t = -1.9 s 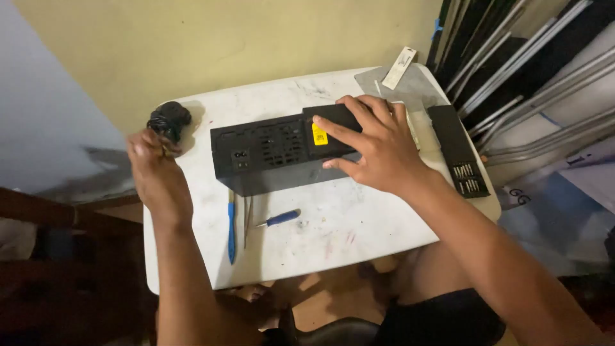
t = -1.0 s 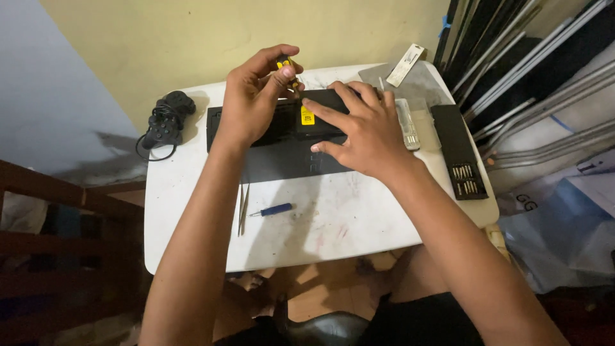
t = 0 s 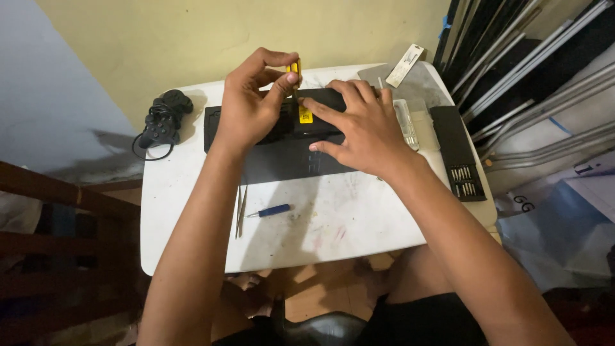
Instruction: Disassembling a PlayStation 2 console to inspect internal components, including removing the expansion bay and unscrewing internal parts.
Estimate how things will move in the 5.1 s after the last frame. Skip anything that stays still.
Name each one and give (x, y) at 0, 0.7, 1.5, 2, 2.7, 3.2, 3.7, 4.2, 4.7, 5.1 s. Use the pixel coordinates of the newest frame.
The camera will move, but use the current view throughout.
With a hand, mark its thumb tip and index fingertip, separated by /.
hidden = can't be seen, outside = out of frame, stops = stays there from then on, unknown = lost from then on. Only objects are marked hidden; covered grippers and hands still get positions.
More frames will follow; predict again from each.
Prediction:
left hand: (295, 75)/(294, 65) (303, 78)/(287, 73) (297, 80)/(277, 79) (298, 81)/(278, 79) (297, 72)/(276, 69) (292, 77)/(278, 71) (294, 76)/(288, 63) (292, 75)/(295, 65) (293, 72)/(294, 56) (291, 74)/(288, 50)
right hand: (313, 146)/(307, 103) (312, 150)/(308, 102) (363, 126)/(365, 80) (366, 122)/(358, 84) (309, 123)/(305, 99) (314, 131)/(305, 108) stops

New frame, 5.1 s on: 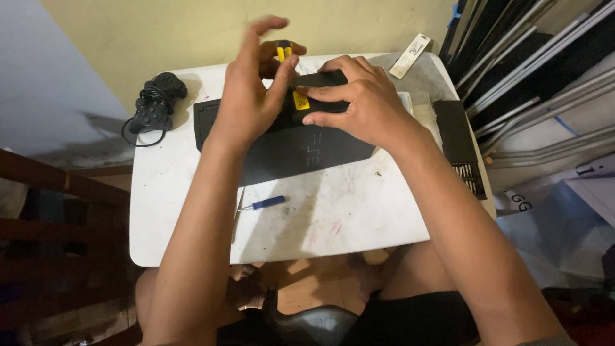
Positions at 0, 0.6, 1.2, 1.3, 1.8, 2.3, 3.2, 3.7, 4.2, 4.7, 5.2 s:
left hand: (290, 59)/(287, 33) (288, 57)/(278, 48) (293, 67)/(277, 63) (293, 65)/(277, 60) (294, 65)/(278, 61) (292, 69)/(283, 42) (297, 64)/(291, 46) (290, 66)/(298, 50) (298, 70)/(299, 50) (306, 70)/(297, 49) (297, 68)/(303, 44)

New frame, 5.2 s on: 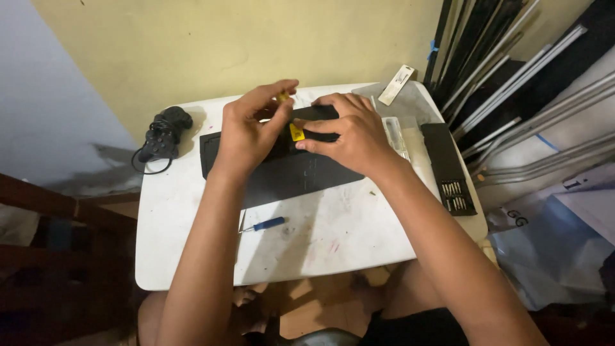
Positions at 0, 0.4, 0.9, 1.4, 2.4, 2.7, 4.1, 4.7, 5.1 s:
black PlayStation 2 console: (287, 149) (287, 149) (286, 149) (284, 148) (285, 151) (285, 150) (301, 171) (308, 165) (310, 163)
yellow and black screwdriver: (283, 99) (283, 100) (278, 95) (277, 99) (281, 103) (274, 99) (242, 137) (277, 124) (308, 124)
left hand: (290, 102)/(294, 82) (290, 101)/(297, 84) (281, 98)/(290, 84) (277, 104)/(290, 89) (293, 104)/(292, 86) (281, 102)/(287, 68) (260, 197)/(266, 137) (311, 161)/(306, 130) (299, 116)/(311, 89)
right hand: (300, 147)/(305, 129) (299, 146)/(306, 130) (300, 145)/(299, 127) (301, 145)/(299, 127) (302, 145)/(299, 128) (301, 145)/(300, 127) (362, 194)/(378, 140) (369, 174)/(378, 139) (371, 173)/(378, 140)

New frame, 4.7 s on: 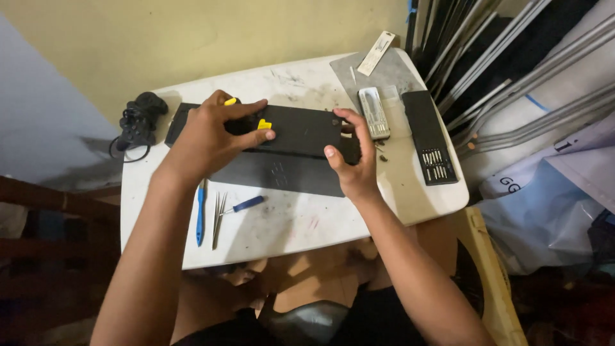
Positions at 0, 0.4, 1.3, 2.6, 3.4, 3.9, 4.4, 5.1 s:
yellow and black screwdriver: (231, 103) (260, 100) (334, 92) (335, 97) stops
left hand: (269, 138)/(263, 107) (244, 92)/(254, 61) (339, 97)/(346, 82) (343, 103)/(346, 93) (347, 106)/(350, 87) (345, 102)/(356, 90) (352, 108)/(339, 99) (344, 102)/(354, 93)

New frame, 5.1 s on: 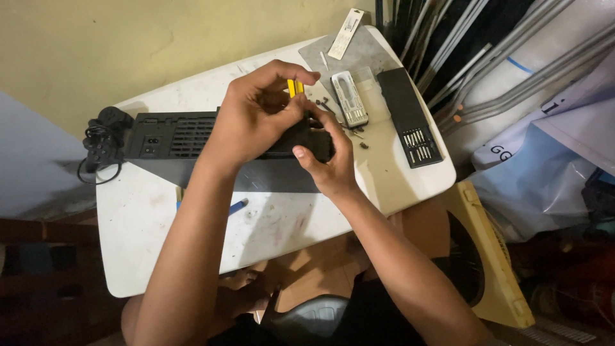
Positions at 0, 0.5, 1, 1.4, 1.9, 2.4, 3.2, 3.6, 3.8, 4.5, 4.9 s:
black PlayStation 2 console: (231, 145) (231, 145) (231, 144) (230, 145) (230, 146) (233, 148) (237, 151) (233, 146) (236, 140) (187, 165) (183, 169)
yellow and black screwdriver: (296, 89) (299, 88) (302, 90) (295, 93) (260, 78) (256, 104) (251, 108) (264, 118) (244, 129) (179, 177) (185, 208)
left hand: (304, 96)/(312, 85) (305, 98)/(315, 85) (312, 99)/(322, 75) (312, 98)/(318, 85) (257, 85)/(282, 71) (271, 184)/(281, 129) (277, 191)/(281, 123) (282, 168)/(286, 101) (282, 158)/(281, 122) (252, 193)/(215, 153) (249, 202)/(184, 181)
right hand: (297, 145)/(304, 103) (300, 143)/(305, 101) (299, 144)/(305, 103) (298, 145)/(303, 108) (287, 163)/(305, 110) (286, 176)/(309, 116) (292, 179)/(314, 123) (288, 172)/(313, 113) (287, 162)/(316, 105) (220, 208)/(256, 167) (212, 209)/(244, 178)

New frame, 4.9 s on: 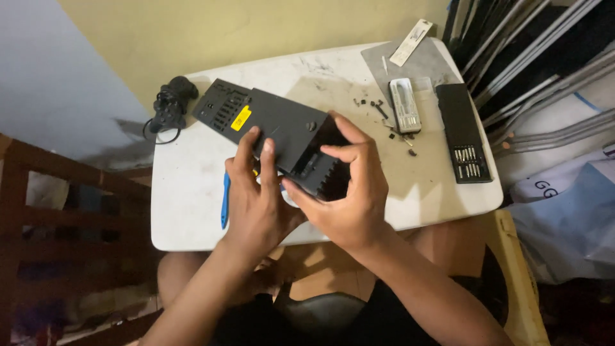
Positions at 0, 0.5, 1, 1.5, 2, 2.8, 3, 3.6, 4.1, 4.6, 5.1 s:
black PlayStation 2 console: (266, 134) (264, 139) (295, 137) (302, 131) (301, 132) stops
yellow and black screwdriver: (256, 171) (253, 173) (300, 177) (311, 166) (332, 104) (369, 128) (368, 128) (371, 133) (376, 130) (376, 129) (376, 134)
left hand: (308, 179)/(267, 144) (303, 174)/(280, 157) (337, 184)/(337, 157) (338, 185)/(349, 151) (346, 113)/(352, 66) (387, 148)/(369, 117) (392, 151)/(375, 110) (391, 147)/(383, 115) (397, 144)/(402, 117) (388, 139)/(374, 119) (389, 138)/(384, 115)
right hand: (285, 174)/(326, 149) (288, 181)/(336, 115) (335, 186)/(371, 137) (351, 165)/(374, 135) (349, 170)/(373, 136) (347, 180)/(369, 145) (349, 178)/(369, 150) (345, 174)/(370, 147) (347, 175)/(377, 144) stops

